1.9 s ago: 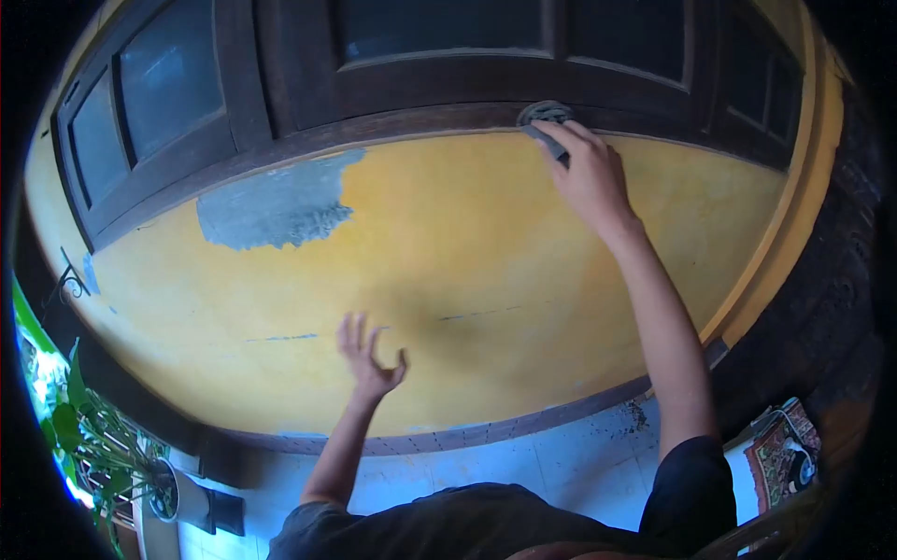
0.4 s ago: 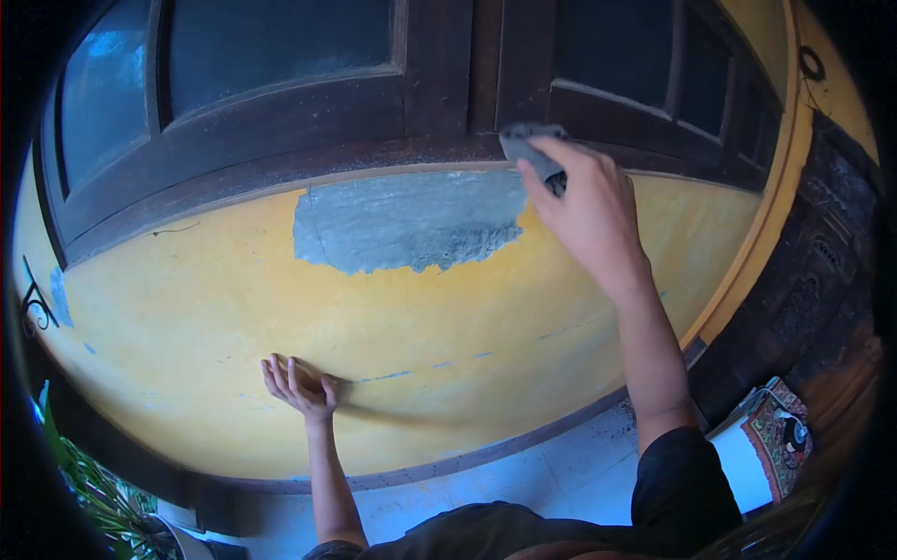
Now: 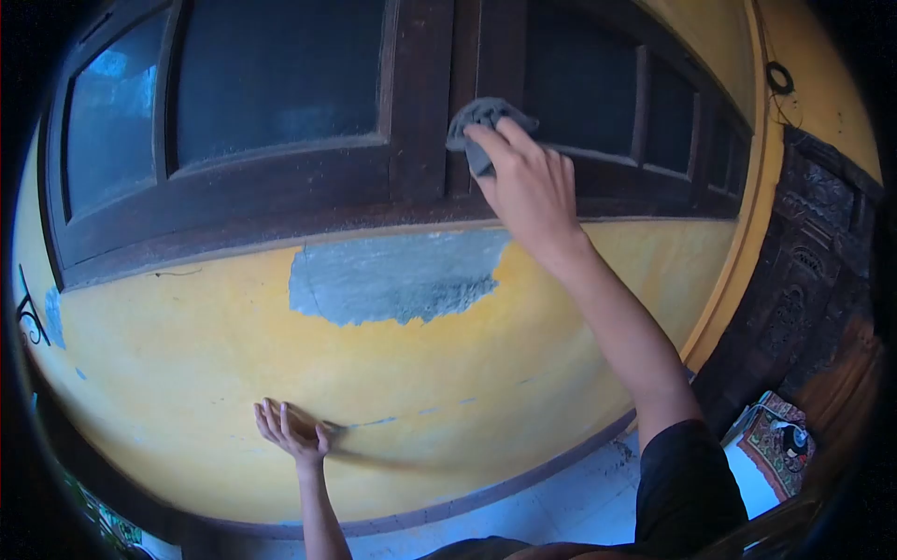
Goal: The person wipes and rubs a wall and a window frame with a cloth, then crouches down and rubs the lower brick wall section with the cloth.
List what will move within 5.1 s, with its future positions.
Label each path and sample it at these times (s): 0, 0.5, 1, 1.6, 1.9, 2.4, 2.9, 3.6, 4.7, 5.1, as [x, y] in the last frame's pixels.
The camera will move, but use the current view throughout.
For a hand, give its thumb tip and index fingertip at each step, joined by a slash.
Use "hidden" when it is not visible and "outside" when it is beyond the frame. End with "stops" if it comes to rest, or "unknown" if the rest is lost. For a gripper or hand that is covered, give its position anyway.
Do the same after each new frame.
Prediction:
grey cloth: [485, 129] [474, 132] [472, 129] [470, 125] [449, 57] [536, 350] outside [432, 480] [343, 447] [401, 380]
left hand: [317, 423]/[280, 404] [318, 425]/[281, 405] [321, 423]/[280, 404] [314, 420]/[281, 405] [316, 422]/[282, 404] [318, 497]/[289, 476] [326, 531]/[310, 511] [167, 505]/[152, 487] [111, 405]/[86, 379] [146, 426]/[110, 401]
right hand: [483, 168]/[478, 132] [471, 163]/[467, 132] outside [464, 150]/[465, 126] [439, 89]/[442, 54] [527, 360]/[532, 335] outside [425, 475]/[438, 460] [330, 442]/[358, 434] [385, 385]/[405, 365]

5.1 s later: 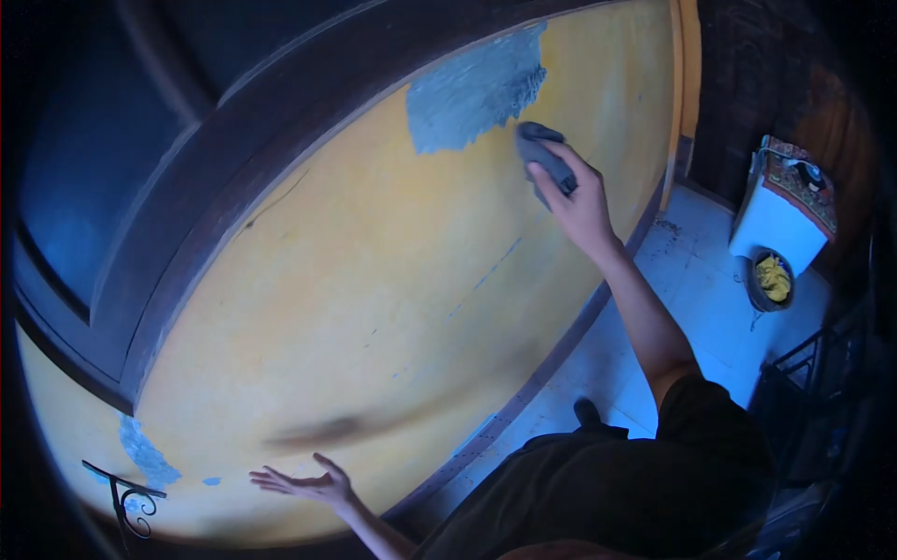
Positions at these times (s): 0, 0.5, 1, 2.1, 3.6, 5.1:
grey cloth: [544, 158] [521, 135] [600, 33] [587, 21] [419, 59] [83, 395]
left hand: [311, 453]/[262, 467] [408, 339]/[358, 346] unknown
right hand: [534, 171]/[538, 145] [524, 161]/[529, 137] [598, 46]/[612, 21] [578, 25]/[586, 3] [438, 67]/[415, 67] [88, 400]/[76, 395]

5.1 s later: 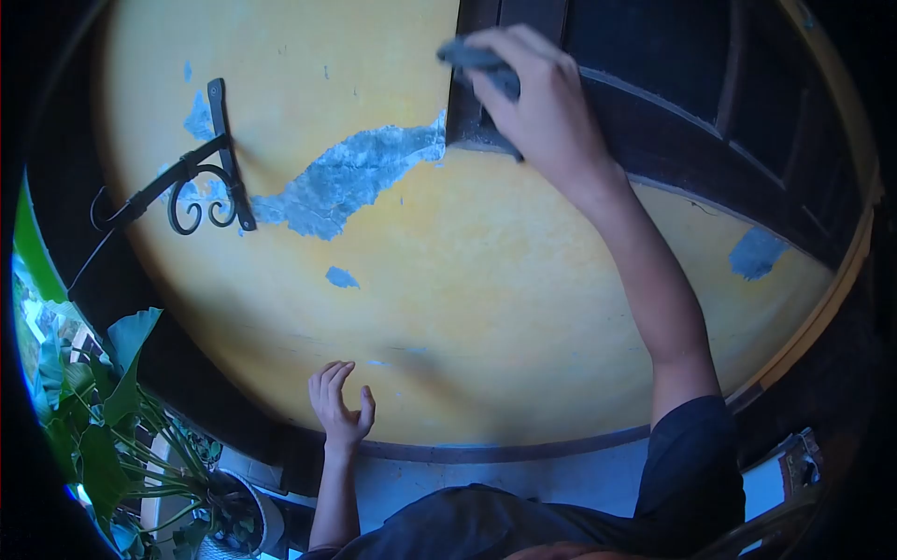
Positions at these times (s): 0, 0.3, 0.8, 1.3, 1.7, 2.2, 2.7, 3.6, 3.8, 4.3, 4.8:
grey cloth: [479, 64] [538, 96] [469, 134] [476, 144] [707, 246] [622, 337] [625, 481] [647, 536] [679, 520] hidden [788, 506]
left hand: [363, 386]/[349, 367] [372, 389]/[361, 371] [382, 390]/[372, 373] [395, 387]/[387, 369] [390, 402]/[384, 387] [470, 412]/[471, 398] [572, 447]/[575, 433] [702, 427]/[693, 431] [686, 405]/[702, 417] [783, 388]/[783, 405] [689, 446]/[676, 442]
right hand: [471, 74]/[469, 51] [532, 109]/[525, 86] [478, 133]/[471, 117] [515, 157]/[487, 140] [713, 240]/[720, 222] [617, 340]/[628, 327] [625, 478]/[632, 474] [649, 533]/[645, 536] [682, 516]/[678, 517] unknown

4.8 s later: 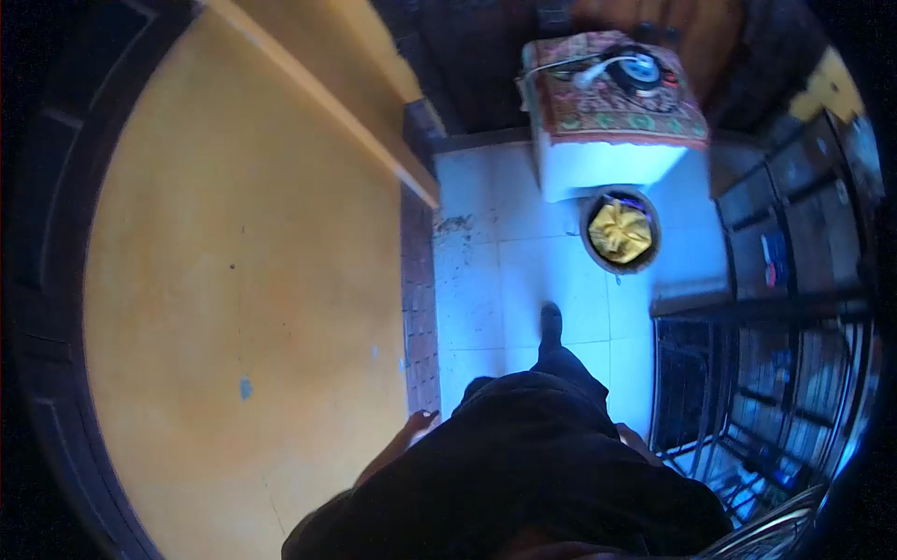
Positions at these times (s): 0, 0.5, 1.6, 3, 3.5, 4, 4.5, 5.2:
grey cloth: [673, 280] [588, 155] [514, 171] [457, 492] outside [496, 549] [528, 559] [534, 551]
left hand: [443, 409]/[433, 412] [429, 285]/[424, 285] [495, 325]/[496, 338] [518, 541]/[533, 530] outside outside outside outside
right hand: [604, 440]/[607, 427] [592, 138]/[590, 140] [502, 168]/[505, 164] [460, 492]/[451, 487] outside [490, 554]/[491, 545] outside/[532, 558] [536, 554]/[540, 548]

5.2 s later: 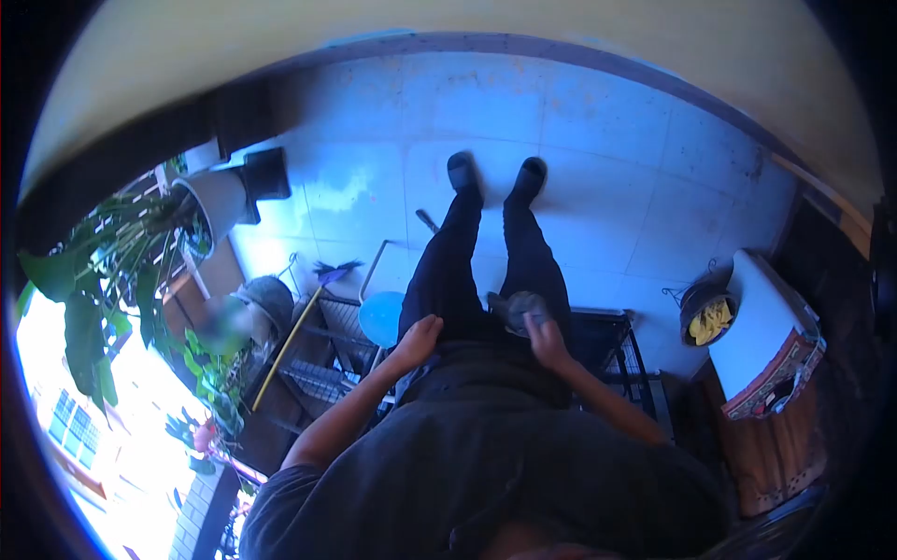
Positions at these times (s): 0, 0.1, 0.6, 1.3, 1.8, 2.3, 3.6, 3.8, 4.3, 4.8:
grey cloth: [519, 311] [528, 334] [533, 94] [590, 54] [509, 40] [532, 44] [517, 43] stops
left hand: [440, 325]/[437, 332] [434, 358]/[431, 365] [473, 124]/[468, 125] [492, 42]/[483, 40] [490, 45]/[483, 39] [491, 44]/[482, 38] [491, 47]/[481, 40] [491, 47]/[481, 40] [500, 50]/[495, 45] [503, 48]/[500, 43]
right hand: [524, 324]/[522, 317] [538, 332]/[529, 327] [533, 100]/[543, 96] [589, 52]/[602, 55] [507, 50]/[516, 39] [530, 46]/[536, 42] [510, 37]/[516, 38] [510, 39]/[519, 41] [510, 54]/[515, 45] [511, 45]/[515, 40]

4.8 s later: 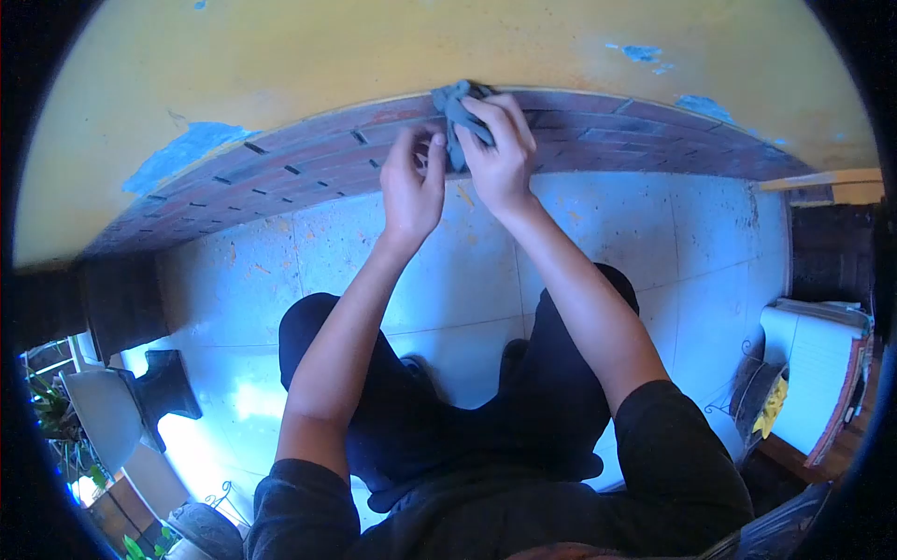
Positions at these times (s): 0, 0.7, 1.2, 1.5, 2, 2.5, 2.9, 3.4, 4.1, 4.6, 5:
grey cloth: [461, 115] [454, 120] [456, 126] [456, 120] [457, 111] [459, 125] [527, 121] [597, 132] [561, 144] [361, 166] [255, 173]
left hand: [439, 138]/[431, 132] [433, 150]/[423, 133] [427, 151]/[422, 158] [424, 152]/[419, 157] [430, 155]/[425, 155] [444, 157]/[437, 154] [449, 144]/[442, 143] [464, 143]/[457, 144] [468, 154]/[462, 146] [354, 163]/[340, 152] [241, 162]/[232, 161]
right hand: [458, 122]/[467, 101] [452, 144]/[452, 127] [456, 141]/[456, 127] [451, 142]/[451, 124] [456, 134]/[457, 118] [462, 148]/[457, 132] [527, 127]/[536, 115] [609, 125]/[617, 117] [576, 130]/[578, 123] [413, 164]/[409, 155] [405, 166]/[408, 165]

